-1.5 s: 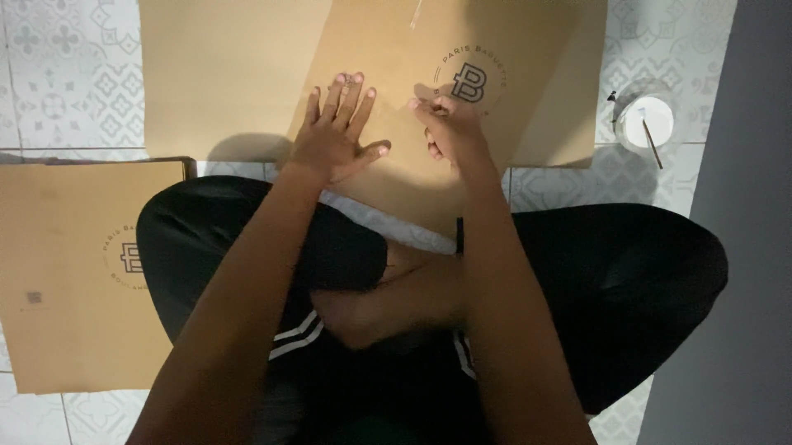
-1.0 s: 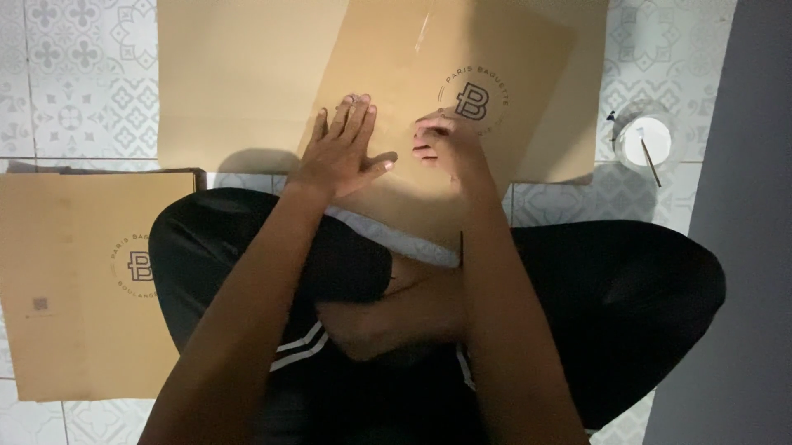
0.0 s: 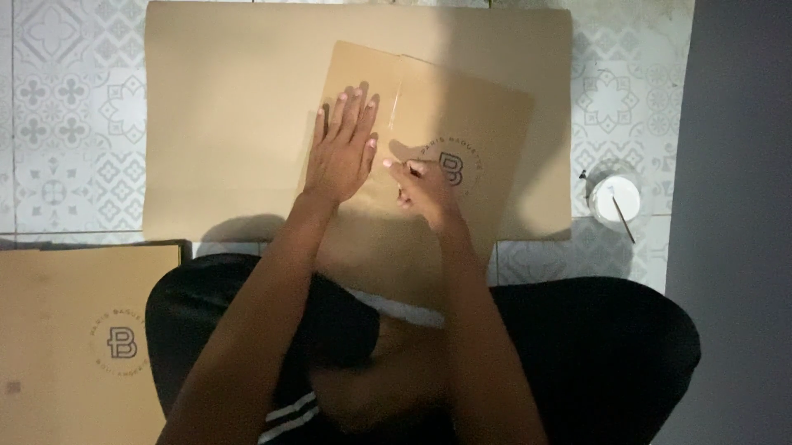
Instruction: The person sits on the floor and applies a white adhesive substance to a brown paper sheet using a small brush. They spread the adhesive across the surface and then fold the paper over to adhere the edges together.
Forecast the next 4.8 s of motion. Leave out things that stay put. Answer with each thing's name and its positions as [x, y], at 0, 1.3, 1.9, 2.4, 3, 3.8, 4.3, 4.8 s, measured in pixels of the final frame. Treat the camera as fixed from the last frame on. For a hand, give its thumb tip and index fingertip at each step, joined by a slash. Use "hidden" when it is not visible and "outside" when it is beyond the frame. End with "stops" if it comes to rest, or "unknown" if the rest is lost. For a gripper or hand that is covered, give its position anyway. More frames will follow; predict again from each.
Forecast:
left hand: [372, 139]/[375, 102] [390, 109]/[393, 70] [400, 100]/[404, 67] [374, 148]/[375, 111] [336, 158]/[310, 122] [328, 157]/[323, 152] stops
right hand: [387, 165]/[399, 183] [399, 157]/[399, 195] [401, 158]/[400, 193] [405, 157]/[399, 191] [411, 138]/[407, 113] [420, 132]/[401, 115] stops

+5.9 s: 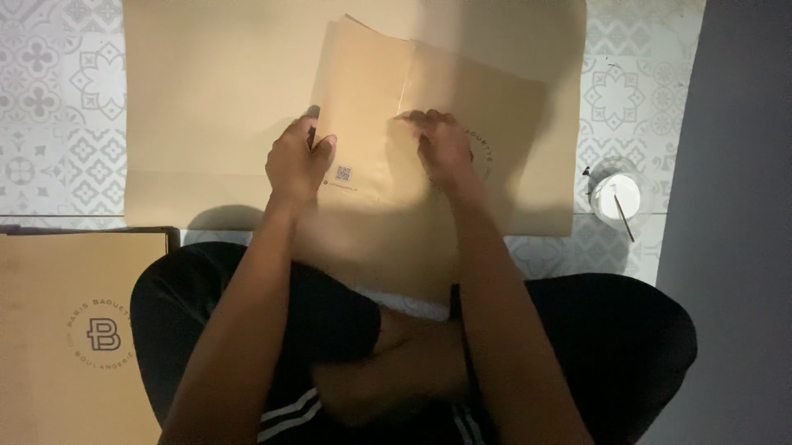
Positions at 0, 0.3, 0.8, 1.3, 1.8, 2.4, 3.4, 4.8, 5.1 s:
folded brown paper bag with logo: [413, 166] [414, 166] [415, 168] [414, 169] [414, 173] [414, 171] [414, 170] [399, 131] [400, 137]
left hand: [330, 139]/[322, 135] [329, 141]/[321, 137] [328, 140]/[320, 136] [331, 142]/[323, 139] [330, 144]/[322, 141] [330, 142]/[322, 140] [327, 143]/[323, 137] [301, 130]/[298, 113] [302, 145]/[287, 124]
right hand: [420, 135]/[403, 119] [421, 129]/[406, 109] [420, 128]/[404, 114] [419, 114]/[410, 83] [433, 112]/[412, 78] [434, 110]/[412, 83] [428, 104]/[407, 77] [430, 125]/[431, 131] [387, 143]/[396, 158]

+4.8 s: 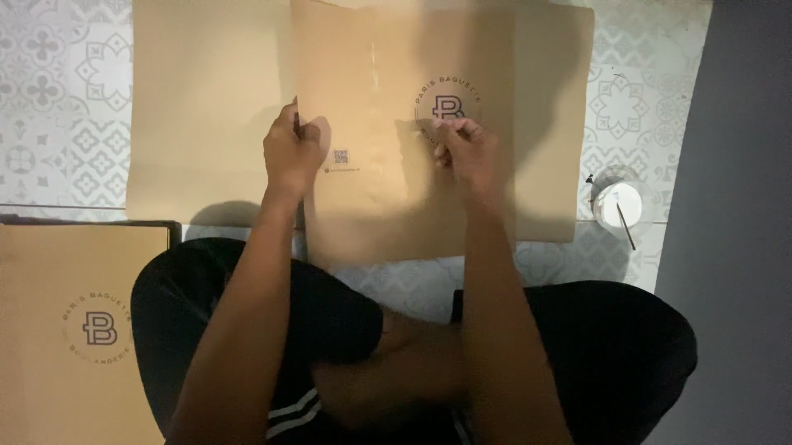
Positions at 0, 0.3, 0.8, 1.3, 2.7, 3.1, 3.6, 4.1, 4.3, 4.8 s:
left hand: [309, 129]/[305, 112] [309, 144]/[295, 123] [360, 116]/[358, 75] [370, 92]/[373, 62] [362, 119]/[381, 85] [366, 120]/[382, 98] [324, 128]/[310, 122] [326, 139]/[291, 135] [333, 142]/[303, 128] [333, 139]/[313, 130]
right hand: [438, 128]/[438, 134] [395, 145]/[404, 161] [396, 144]/[399, 177] [398, 146]/[399, 178] [401, 140]/[405, 171] [400, 135]/[405, 170] [398, 150]/[398, 146] [386, 157]/[385, 152] [382, 158]/[379, 157] [391, 131]/[386, 123]

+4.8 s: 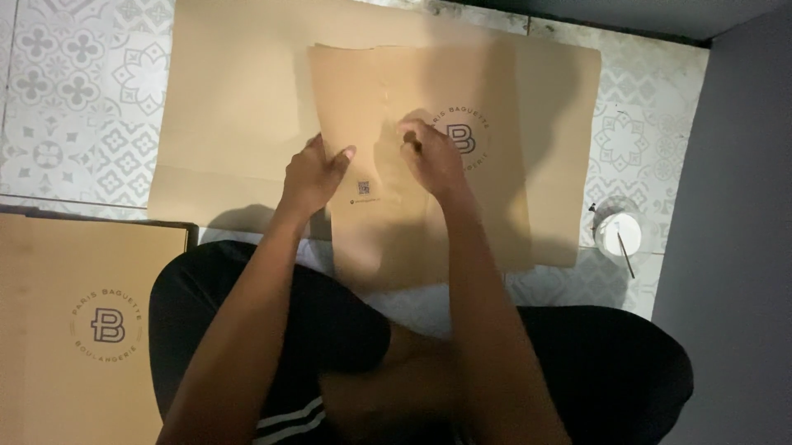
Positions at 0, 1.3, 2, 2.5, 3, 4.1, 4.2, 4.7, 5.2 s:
folded brown paper bag with logo: [423, 161] [422, 172] [422, 170] [422, 171] [421, 171] [421, 180] [421, 182] stops
left hand: [351, 148]/[331, 139] [356, 165]/[332, 155] [354, 162]/[316, 136] [351, 166]/[317, 137] [350, 167]/[316, 138] [350, 169]/[323, 146] [349, 167]/[323, 146] [348, 165]/[322, 146] [345, 162]/[320, 142]
right hand: [406, 144]/[402, 137] [418, 124]/[381, 84] [416, 115]/[385, 78] [416, 117]/[392, 99] [411, 120]/[390, 106] [420, 155]/[397, 140] [420, 158]/[399, 149] [416, 157]/[398, 141] [420, 168]/[404, 151]

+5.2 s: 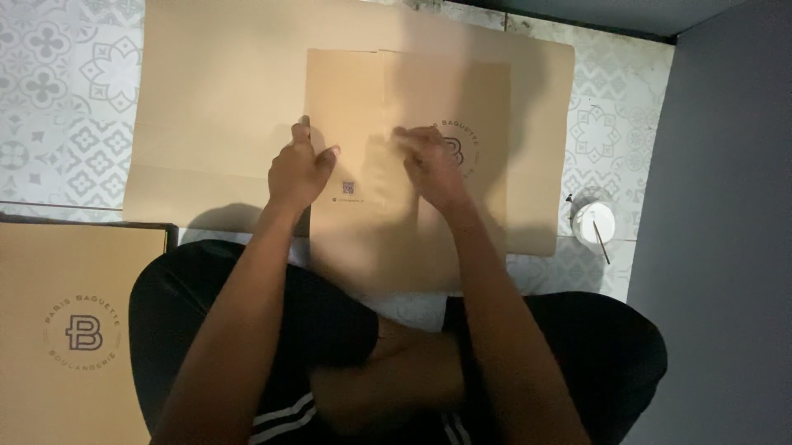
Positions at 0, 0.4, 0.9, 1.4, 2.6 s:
folded brown paper bag with logo: [408, 171] [433, 157] stops
left hand: [333, 150]/[307, 130] [333, 142]/[314, 121] [364, 177]/[355, 167] [390, 130]/[393, 98] [377, 108]/[378, 74]
right hand: [408, 155]/[392, 138] [399, 178]/[401, 192] [407, 170]/[381, 175] [392, 180]/[368, 189] [394, 176]/[371, 184]

